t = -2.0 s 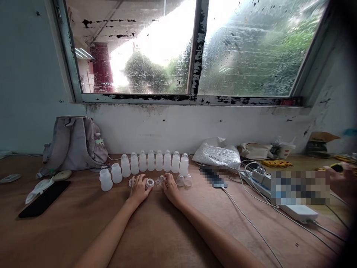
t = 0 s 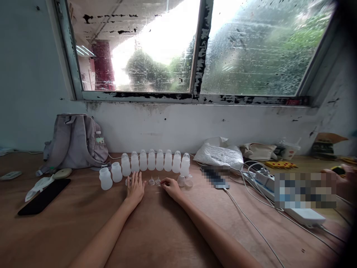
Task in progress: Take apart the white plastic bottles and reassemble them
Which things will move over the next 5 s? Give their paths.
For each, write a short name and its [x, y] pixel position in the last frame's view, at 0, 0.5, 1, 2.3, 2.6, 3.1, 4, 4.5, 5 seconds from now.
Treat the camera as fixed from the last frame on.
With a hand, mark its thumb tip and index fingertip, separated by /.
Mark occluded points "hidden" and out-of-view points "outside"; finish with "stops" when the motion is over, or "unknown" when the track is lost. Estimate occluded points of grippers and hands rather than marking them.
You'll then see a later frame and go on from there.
white plastic bottle body: [126, 167] [126, 166] [139, 176] [151, 207] [151, 206] [146, 199] [151, 187] [145, 183] [145, 183]
white screw ring: [125, 159] hidden hidden [160, 192] [160, 192] [157, 184] [158, 181] [148, 177] [148, 176]
clear dome cap: [125, 156] hidden hidden [164, 187] [164, 187] [162, 179] [163, 176] [169, 177] [173, 181]
left hand: [144, 181]/[141, 173] [130, 160]/[125, 153] [140, 172]/[135, 159] [162, 200]/[160, 201] [161, 197]/[160, 200] [149, 184]/[160, 194] [154, 191]/[154, 179] [150, 185]/[146, 176] [150, 185]/[146, 176]
right hand: [164, 185]/[160, 184] [166, 184]/[162, 182] [169, 183]/[163, 181] [166, 178]/[165, 187] [167, 179]/[167, 187] [166, 172]/[164, 180] [164, 162]/[165, 174] [168, 170]/[169, 171] [169, 175]/[171, 175]

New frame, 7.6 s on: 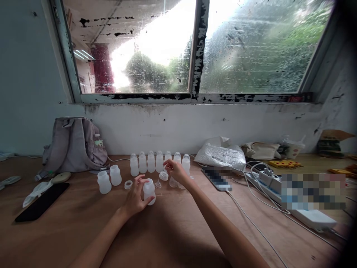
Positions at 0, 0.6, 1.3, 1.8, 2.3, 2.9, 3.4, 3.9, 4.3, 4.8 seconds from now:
white plastic bottle body: [149, 193] [142, 179] [126, 170] stops
white screw ring: [163, 176] [167, 197] [166, 199] [166, 197] [158, 191] [150, 192] [151, 194] [151, 194] [151, 192] [144, 185]
clear silicone nipple: [165, 171] [167, 193] [166, 195] [166, 195] [158, 188] [152, 190] [153, 192] [154, 192] [155, 190] [167, 169]
left hand: [152, 196]/[150, 182] [144, 182]/[142, 173] [129, 167]/[126, 163] [127, 168]/[124, 161] [156, 190]/[157, 182] [155, 197]/[152, 187] [157, 199]/[153, 189] [156, 199]/[155, 189] [155, 195]/[156, 187] [145, 189]/[146, 181]
right hand: [167, 168]/[164, 167] [170, 191]/[167, 192] [166, 198]/[166, 195] [166, 200]/[166, 195] [160, 187]/[159, 187] [155, 196]/[153, 188] [158, 193]/[156, 194] [158, 194]/[157, 193] [156, 192]/[156, 191] [167, 167]/[167, 166]

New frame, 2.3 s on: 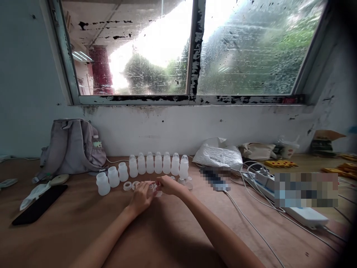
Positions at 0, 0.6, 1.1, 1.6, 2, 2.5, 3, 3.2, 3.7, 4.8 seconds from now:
white screw ring: [157, 192] [149, 193] [150, 195] [150, 195] [150, 193] [144, 185] stops
clear silicone nipple: [157, 189] [151, 191] [152, 192] [153, 193] [154, 191] [166, 169] [164, 183] stops
left hand: [155, 191]/[156, 183] [155, 198]/[151, 188] [156, 199]/[152, 190] [156, 200]/[154, 189] [154, 196]/[155, 188] [144, 190]/[145, 181] [142, 187]/[144, 180] stops
right hand: [159, 188]/[158, 188] [154, 196]/[152, 188] [157, 194]/[155, 194] [157, 195]/[156, 194] [155, 192]/[155, 192] [166, 168]/[166, 167] [167, 183]/[163, 181] [167, 184]/[163, 183] [166, 184]/[162, 181] [167, 181]/[165, 182]

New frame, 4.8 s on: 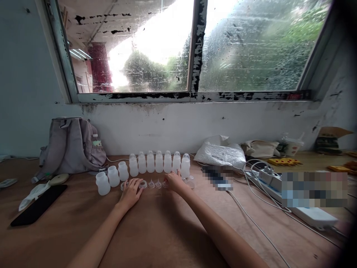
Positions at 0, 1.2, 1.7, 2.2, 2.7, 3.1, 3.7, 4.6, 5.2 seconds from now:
white plastic bottle body: [133, 167] [133, 167] [133, 167] [134, 168] [149, 203] [155, 208] [163, 242] [146, 202] [148, 203]
white screw ring: [133, 159] [133, 159] [133, 159] [139, 172] [147, 191] [155, 194] [174, 218] [141, 185] [144, 185]
clear silicone nipple: hidden hidden hidden hidden hidden hidden [179, 209] [139, 177] [143, 178]
clear dome cap: [133, 156] [133, 156] [133, 156] [133, 156] [147, 185] [154, 186] [177, 168] [172, 188] [169, 201]
left hand: [142, 187]/[144, 180] [143, 190]/[142, 180] [140, 181]/[140, 171] [137, 160]/[135, 155] [148, 190]/[145, 179] [162, 207]/[161, 202] [164, 240]/[175, 236] [151, 192]/[152, 196] [154, 193]/[155, 198]
right hand: [168, 181]/[165, 182] [167, 180]/[165, 181] [168, 180]/[165, 180] [173, 174]/[171, 173] [157, 167]/[155, 169] [144, 187]/[145, 183] [173, 154]/[173, 160] [156, 196]/[157, 196] [170, 195]/[166, 191]

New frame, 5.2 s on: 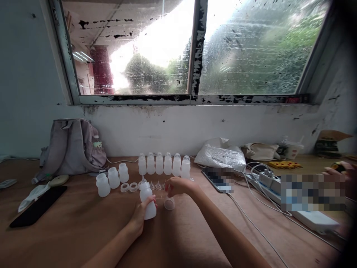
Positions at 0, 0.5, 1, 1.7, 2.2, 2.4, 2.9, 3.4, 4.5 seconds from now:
white plastic bottle body: [148, 205] [149, 206] [149, 206] [153, 211] [152, 215] [152, 217] [150, 219] [151, 217] [151, 209]
white screw ring: [144, 187] [146, 188] [147, 188] [153, 195] [154, 195] [155, 195] [154, 193] [155, 193] [156, 189]
clear silicone nipple: [143, 180] [145, 181] [146, 181] hidden hidden hidden [155, 185] [157, 187] [158, 183]
clear dome cap: [170, 203] [175, 201] hidden hidden [178, 192] stops
left hand: [155, 195]/[155, 201] [155, 197]/[156, 201] [156, 197]/[156, 200] [161, 204]/[158, 197] [159, 212]/[159, 208] [157, 214]/[159, 208] [154, 211]/[161, 208] [158, 212]/[160, 207] [158, 200]/[159, 194]
right hand: [170, 197]/[167, 194] [174, 193]/[174, 191] unknown

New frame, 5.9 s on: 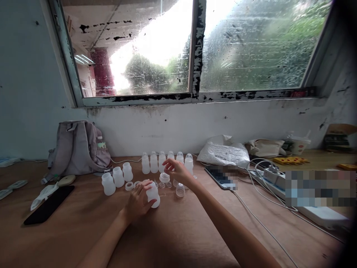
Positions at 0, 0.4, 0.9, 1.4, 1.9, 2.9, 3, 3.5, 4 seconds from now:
white plastic bottle body: [153, 196] [154, 196] [144, 175] [138, 169] stops
white screw ring: [165, 178] [166, 178] [169, 189] [162, 204] [162, 203] [151, 205] [150, 207] [149, 206] [146, 205]
clear silicone nipple: [166, 172] [167, 172] [168, 183] [162, 200] [162, 199] [151, 201] [149, 203] [150, 205] [147, 202]
left hand: [154, 200]/[155, 187] [155, 199]/[157, 188] [145, 176]/[143, 171] [140, 166]/[139, 163] [138, 167]/[139, 162] [145, 207]/[150, 195] [145, 210]/[151, 196] [146, 216]/[153, 201] [147, 211]/[148, 200]
right hand: [166, 171]/[163, 167] [167, 172]/[163, 166] [167, 182]/[164, 181] [163, 207]/[160, 198] [164, 208]/[160, 198] [149, 199]/[153, 199] [148, 201]/[152, 200] [144, 211]/[150, 202] [145, 207]/[149, 202]

